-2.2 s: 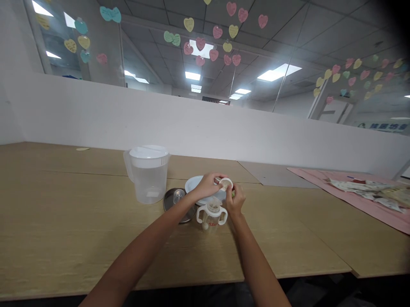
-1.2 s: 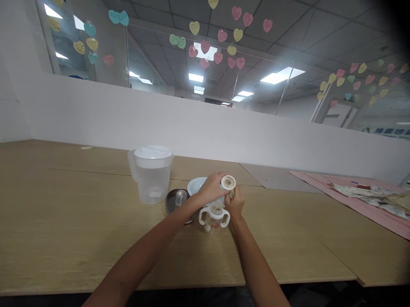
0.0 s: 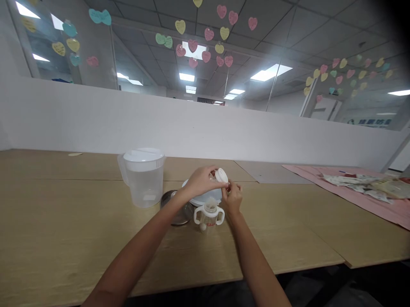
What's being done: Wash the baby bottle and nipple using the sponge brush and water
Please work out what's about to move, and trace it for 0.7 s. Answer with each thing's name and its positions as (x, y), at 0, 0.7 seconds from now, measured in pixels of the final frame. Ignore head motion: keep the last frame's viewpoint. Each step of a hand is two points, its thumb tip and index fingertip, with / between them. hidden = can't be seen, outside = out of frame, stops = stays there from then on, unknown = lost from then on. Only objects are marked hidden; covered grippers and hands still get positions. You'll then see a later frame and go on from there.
bottle nipple with white collar: (221, 177) (217, 197)
left hand: (225, 185)/(221, 178) (213, 202)/(224, 196)

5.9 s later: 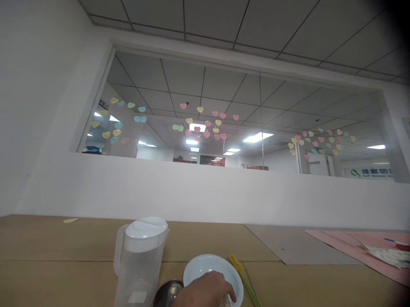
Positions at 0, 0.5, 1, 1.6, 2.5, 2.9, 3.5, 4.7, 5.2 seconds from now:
left hand: outside/(238, 303) outside/(236, 303) outside/(236, 301) outside outside/(234, 282) outside/(235, 288) outside/(237, 282) stops

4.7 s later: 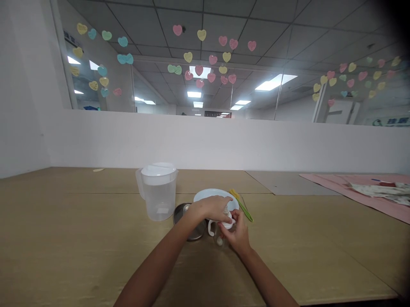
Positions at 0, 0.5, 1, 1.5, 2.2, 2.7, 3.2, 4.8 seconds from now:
bottle nipple with white collar: (228, 219) (228, 219) (227, 220) (226, 214) (221, 208) (219, 219) stops
clear baby bottle with white handles: (221, 233) (221, 233) (221, 233) (221, 230) (217, 228) (215, 227) (219, 229) (218, 230)
left hand: (231, 224)/(233, 203) (231, 225)/(234, 203) (230, 226)/(232, 204) (223, 223)/(237, 200) (225, 219)/(228, 197) (218, 204)/(218, 200) (221, 198)/(220, 194) unknown

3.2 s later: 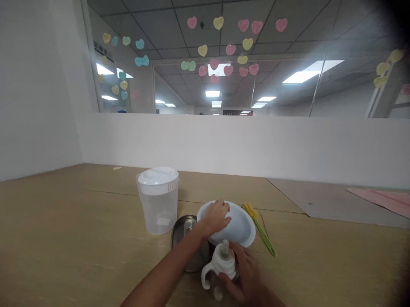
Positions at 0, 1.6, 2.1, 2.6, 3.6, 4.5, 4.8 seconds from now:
bottle nipple with white collar: (224, 253) (223, 253) (224, 253) (223, 254) (228, 263) (228, 258) (224, 252)
clear baby bottle with white handles: (220, 275) (219, 276) (218, 276) (218, 276) (215, 281) (218, 277) (217, 275)
clear plastic bottle cap: (189, 228) (189, 228) (189, 228) (189, 239) hidden (225, 250) (223, 245)
right hand: (222, 273)/(225, 245) (223, 274)/(225, 244) (222, 273)/(224, 245) (223, 274)/(226, 245) (221, 270)/(222, 248) (221, 265)/(224, 237) (221, 268)/(227, 235)

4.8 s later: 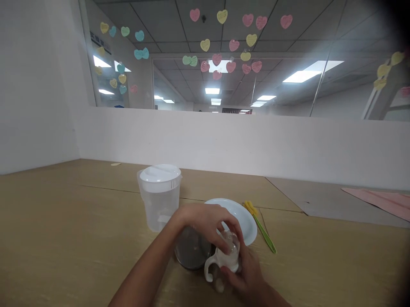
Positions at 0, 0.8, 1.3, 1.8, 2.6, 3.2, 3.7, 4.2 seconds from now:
bottle nipple with white collar: (229, 251) (234, 259) (233, 256) (230, 250) (238, 260) (229, 254) stops
clear plastic bottle cap: (230, 244) (235, 253) (233, 250) (227, 244) hidden hidden (229, 229) hidden
left hand: (229, 257)/(244, 245) (232, 266)/(241, 253) (227, 261)/(241, 250) (230, 268)/(257, 222) unknown
right hand: (225, 266)/(231, 234) (227, 262)/(233, 236) (225, 261)/(234, 231) (223, 263)/(227, 239) (228, 261)/(238, 231) (227, 273)/(229, 241) stops

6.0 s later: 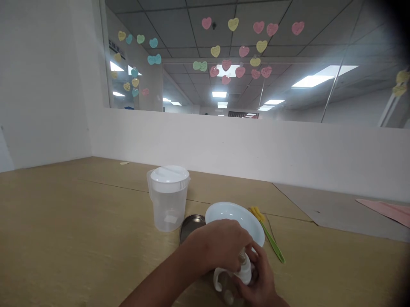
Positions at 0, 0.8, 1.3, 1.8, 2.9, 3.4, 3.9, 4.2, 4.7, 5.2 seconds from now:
bottle nipple with white collar: (243, 263) (242, 270) (243, 262) (239, 228) (246, 214) (241, 201) (243, 202) (244, 206) (245, 209) (246, 213)
clear baby bottle with white handles: (232, 285) (231, 284) (231, 279) (232, 273) stops
yellow sponge brush with green handle: (268, 234) (268, 234) (268, 234) (268, 234) (268, 234) (267, 224) (263, 224) stops
left hand: (237, 270)/(243, 269) (259, 265)/(235, 250) (249, 245)/(234, 247) (238, 219)/(233, 221) (236, 206)/(242, 206) (232, 194)/(236, 194) (235, 196)/(235, 196) (237, 199)/(237, 200) (240, 203)/(237, 202) (241, 205)/(238, 206)
right hand: (236, 274)/(246, 243) (232, 270)/(242, 240) (235, 270)/(241, 241) (233, 271)/(237, 246) (245, 268)/(242, 240) (269, 237)/(263, 223) (262, 228)/(256, 235) (250, 231)/(251, 240) (246, 235)/(248, 242) (245, 239)/(244, 243)

